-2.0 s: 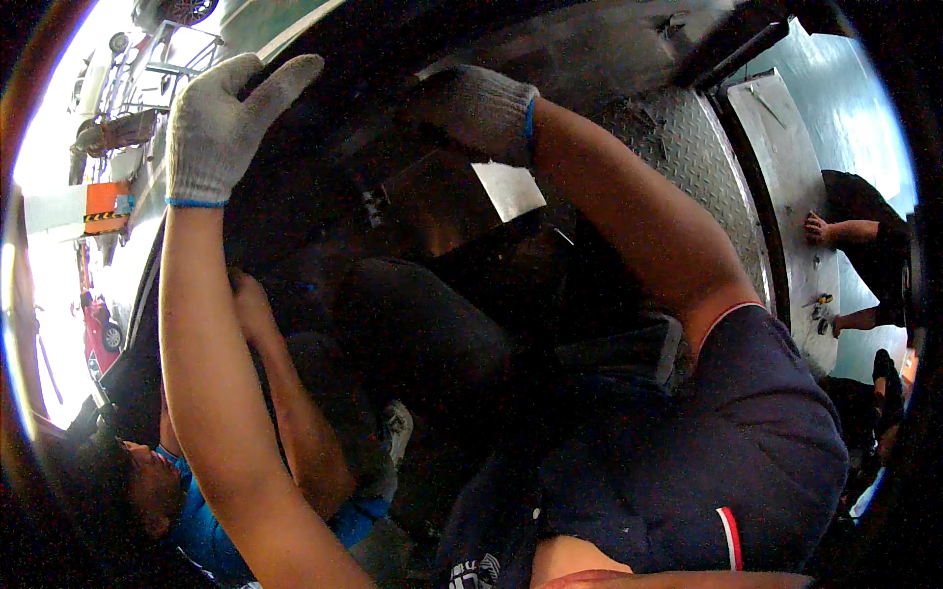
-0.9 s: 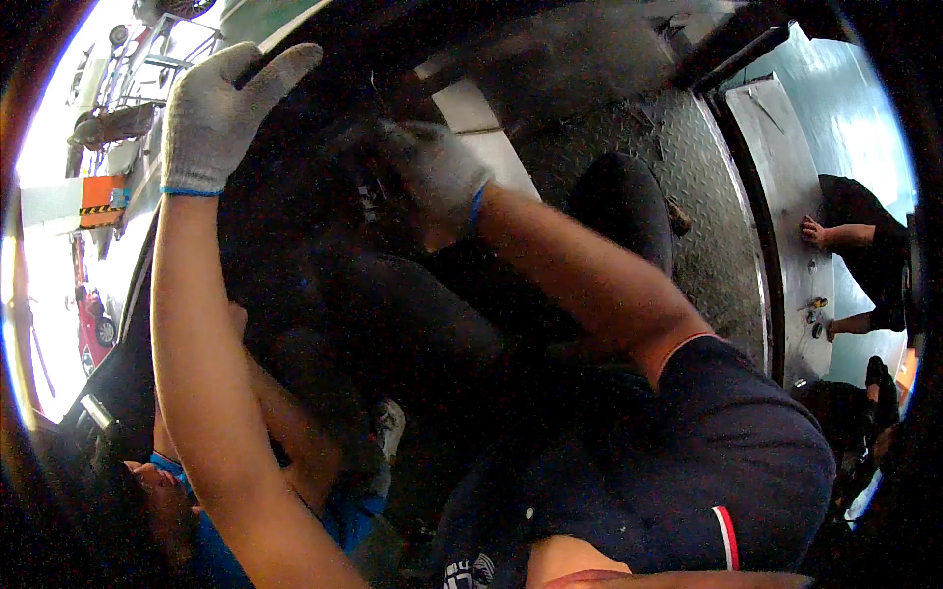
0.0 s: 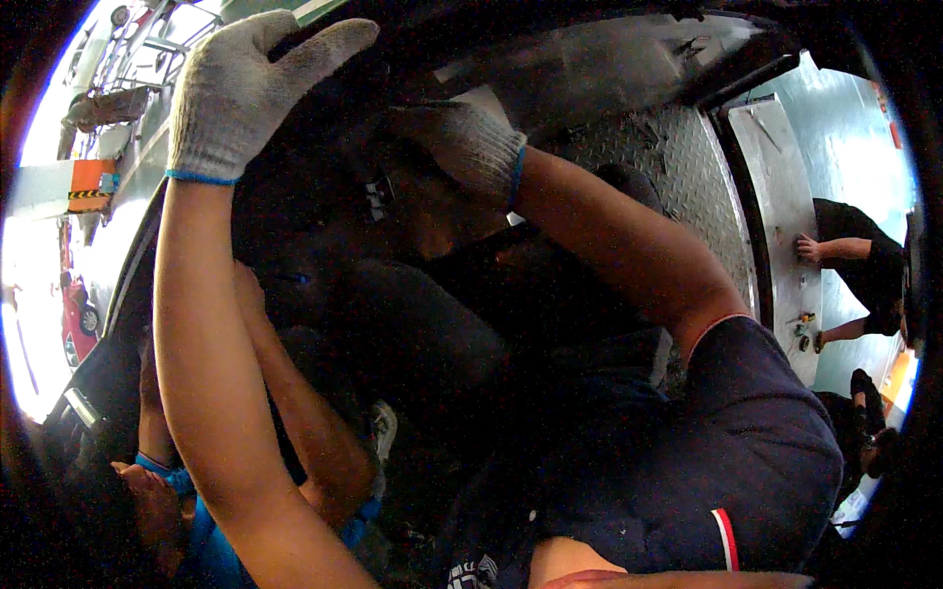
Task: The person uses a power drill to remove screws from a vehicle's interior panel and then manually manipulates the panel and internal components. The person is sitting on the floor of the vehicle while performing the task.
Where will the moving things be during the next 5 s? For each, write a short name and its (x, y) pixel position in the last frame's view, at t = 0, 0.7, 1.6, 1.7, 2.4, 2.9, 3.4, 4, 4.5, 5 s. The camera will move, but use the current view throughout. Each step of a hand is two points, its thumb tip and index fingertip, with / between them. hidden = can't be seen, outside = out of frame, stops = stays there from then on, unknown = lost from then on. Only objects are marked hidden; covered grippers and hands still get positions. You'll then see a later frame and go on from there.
small silver wrench: hidden (384, 101) (386, 99) (357, 103) (362, 100) (365, 97) (371, 93) (380, 87) (396, 75) (400, 84)
left hand: (366, 35)/(277, 72) (366, 37)/(292, 63) (365, 39)/(286, 63) (362, 38)/(281, 62) (345, 36)/(281, 57) (368, 38)/(286, 58) (325, 39)/(261, 65) (375, 26)/(296, 48) (369, 30)/(294, 55) (365, 41)/(294, 61)
right hand: (399, 131)/(385, 127) (377, 160)/(366, 154) (349, 138)/(353, 123) (320, 132)/(336, 122) (392, 119)/(387, 106) (327, 122)/(330, 120) (377, 143)/(366, 129) (355, 108)/(359, 109) (408, 114)/(390, 108) (386, 150)/(390, 126)

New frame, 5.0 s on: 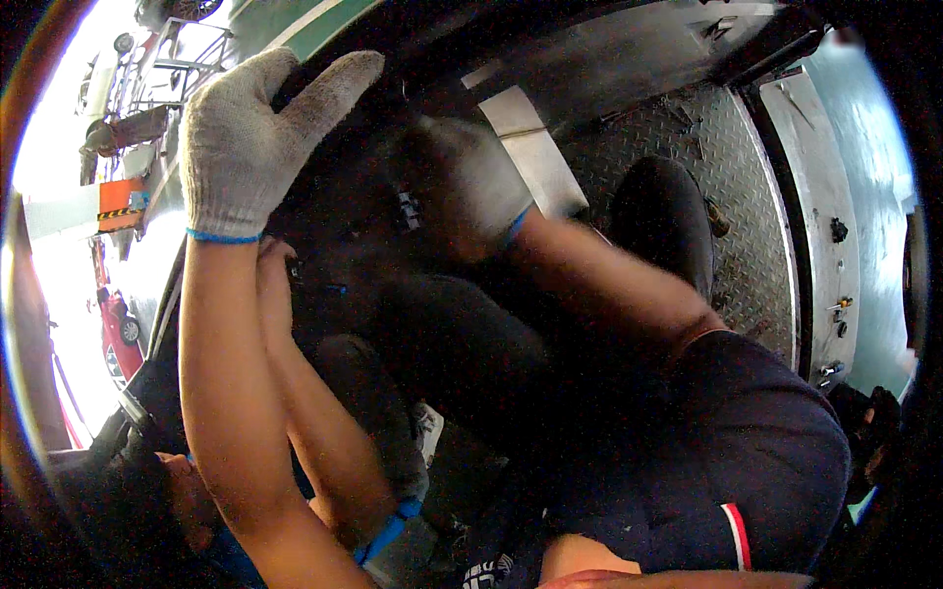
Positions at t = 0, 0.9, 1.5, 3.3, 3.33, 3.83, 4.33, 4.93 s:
small silver wrench: (408, 97) (394, 111) (385, 120) (380, 125) (375, 128) (394, 99) (399, 108) (396, 110)
left hand: (358, 69)/(291, 99) (357, 66)/(282, 105) (364, 67)/(289, 96) (367, 67)/(302, 85) (362, 67)/(296, 88) (338, 67)/(277, 97) (372, 58)/(299, 96) (326, 65)/(270, 94)
right hand: (403, 167)/(405, 140) (411, 124)/(397, 133) (361, 130)/(335, 129) (352, 139)/(333, 148) (354, 143)/(336, 154) (402, 125)/(393, 141) (370, 136)/(345, 144) (402, 170)/(378, 136)

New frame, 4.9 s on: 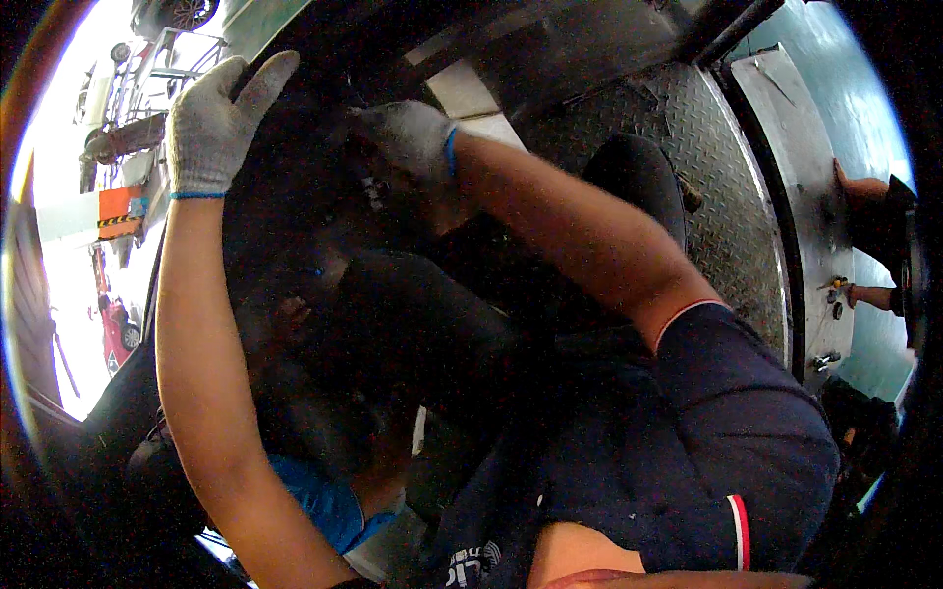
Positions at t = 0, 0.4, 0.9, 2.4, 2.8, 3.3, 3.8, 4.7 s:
small silver wrench: (354, 100) hidden hidden hidden hidden (360, 89) (410, 296) (695, 230)
left hand: (282, 64)/(243, 92) (300, 56)/(273, 51) (337, 47)/(271, 92) (302, 61)/(246, 98) (306, 63)/(263, 88) (342, 39)/(278, 84) (279, 61)/(255, 74) (217, 90)/(217, 109)
right hand: (359, 152)/(340, 125) (357, 111)/(359, 118) (338, 162)/(335, 123) (373, 116)/(360, 122) (386, 129)/(376, 116) (349, 150)/(346, 117) (432, 316)/(434, 310) (687, 238)/(693, 243)

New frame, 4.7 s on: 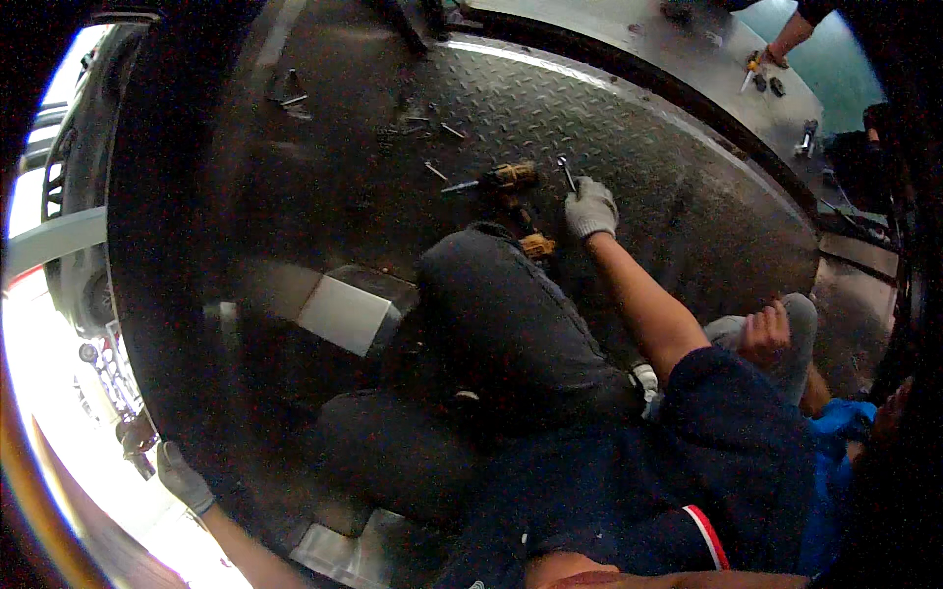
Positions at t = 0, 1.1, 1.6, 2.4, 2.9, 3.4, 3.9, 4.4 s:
yellow and black cordless drill: (516, 191) (569, 39) outside outside (298, 70) (300, 108) (367, 219) (343, 190)
left hand: (162, 443)/(173, 441) (78, 220)/(79, 185) (194, 45)/(189, 20) (166, 55)/(138, 53) (255, 159)/(276, 67) (250, 238)/(265, 132) (303, 250)/(322, 162) (306, 211)/(314, 129)
right hand: (567, 193)/(580, 189) (557, 87)/(557, 61) (493, 44)/(500, 15) (464, 33)/outside (417, 82)/(426, 52) (404, 128)/(398, 105) (361, 216)/(339, 203) (342, 235)/(321, 186)

